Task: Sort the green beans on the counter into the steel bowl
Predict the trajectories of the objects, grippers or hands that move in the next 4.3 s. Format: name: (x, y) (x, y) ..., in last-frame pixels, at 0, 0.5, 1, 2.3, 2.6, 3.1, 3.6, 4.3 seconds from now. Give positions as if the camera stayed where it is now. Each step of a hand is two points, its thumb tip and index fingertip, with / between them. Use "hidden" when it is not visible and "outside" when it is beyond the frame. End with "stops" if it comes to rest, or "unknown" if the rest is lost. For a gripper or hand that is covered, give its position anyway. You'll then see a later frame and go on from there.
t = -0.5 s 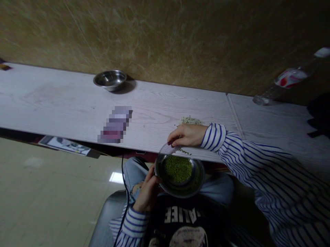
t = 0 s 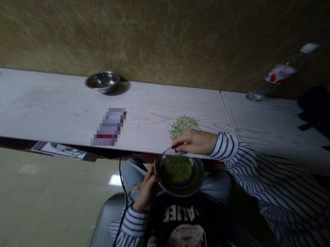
steel bowl of green mung beans: (179, 174) (180, 175) (177, 177) (177, 173) (171, 171) (176, 170) (174, 169) (177, 165)
clear plastic protractor: (172, 154) (181, 149) (195, 147) (211, 127) (212, 128) (217, 128) (215, 130) (213, 123)
left hand: (160, 177)/(160, 161) (163, 178)/(161, 162) (161, 185)/(158, 166) (160, 174)/(159, 158) (156, 173)/(156, 157) (160, 173)/(159, 158) (160, 175)/(155, 160) (162, 167)/(156, 154)
right hand: (176, 149)/(170, 151) (187, 147)/(180, 145) (203, 147)/(198, 142) (217, 131)/(219, 130) (216, 131)/(219, 130) (221, 130)/(223, 131) (221, 131)/(221, 132) (215, 123)/(215, 125)

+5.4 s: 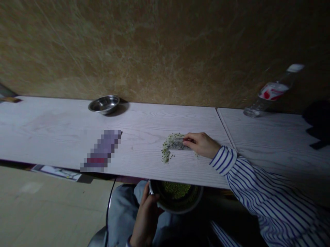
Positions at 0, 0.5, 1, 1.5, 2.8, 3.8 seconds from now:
clear plastic protractor: (179, 142) (185, 135) (181, 140) (182, 141) (191, 157) (193, 163)
left hand: (158, 193)/(153, 176) (162, 195)/(157, 179) stops
right hand: (183, 142)/(181, 144) (190, 133)/(189, 134) (185, 140)/(184, 141) (187, 142)/(187, 142) (196, 157)/(195, 158) (199, 161)/(198, 162)

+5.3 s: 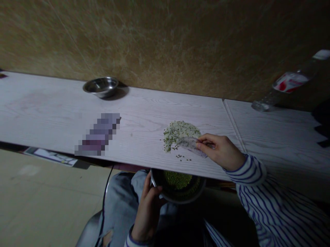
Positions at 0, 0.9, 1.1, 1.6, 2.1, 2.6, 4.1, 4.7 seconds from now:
clear plastic protractor: (191, 145) (188, 145) (187, 146) (186, 146) (184, 146) (181, 151) (182, 161) (182, 156)
right hand: (196, 144)/(194, 145) (193, 143)/(190, 145) (193, 144)/(190, 145) (192, 144)/(189, 145) (190, 144)/(186, 144) (188, 147)/(183, 148) (188, 161)/(186, 161) (187, 155)/(185, 155)

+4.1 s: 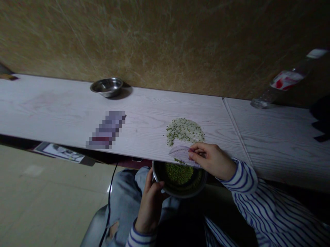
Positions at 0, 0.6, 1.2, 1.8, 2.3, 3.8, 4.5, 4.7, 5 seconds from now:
clear plastic protractor: (184, 154) (184, 150) (180, 137) (190, 129) (182, 136) (180, 145) (179, 150) (181, 150) (183, 152)
right hand: (189, 154)/(188, 155) (188, 148)/(186, 149) (185, 140)/(184, 140) (194, 129)/(192, 130) (186, 136)/(184, 137) (183, 144)/(182, 144) (183, 147)/(182, 149) (186, 148)/(185, 149) (188, 150)/(187, 151)

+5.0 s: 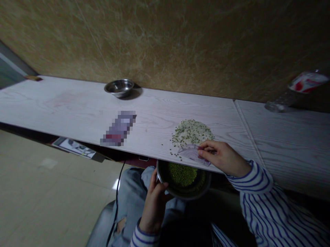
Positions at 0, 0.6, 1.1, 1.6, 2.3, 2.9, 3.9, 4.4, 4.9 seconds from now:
steel bowl of green mung beans: (184, 178) (184, 178) (183, 178) (182, 177) (177, 177) (173, 177) (180, 179) (186, 184) (178, 193)
clear plastic protractor: (193, 154) (191, 154) (189, 148) (186, 150) (177, 140) (167, 145) (186, 152) (201, 147) (193, 155)
left hand: (167, 181)/(163, 166) (166, 181)/(162, 165) (166, 181)/(161, 166) (165, 181)/(161, 166) (159, 182)/(156, 166) (154, 183)/(151, 166) (161, 185)/(159, 168) (167, 187)/(164, 171) (155, 200)/(156, 180)
right hand: (198, 152)/(197, 153) (197, 151)/(196, 152) (193, 146)/(193, 147) (191, 148)/(190, 149) (183, 139)/(181, 140) (172, 142)/(168, 144) (192, 149)/(191, 150) (202, 145)/(206, 145) (198, 154)/(193, 146)

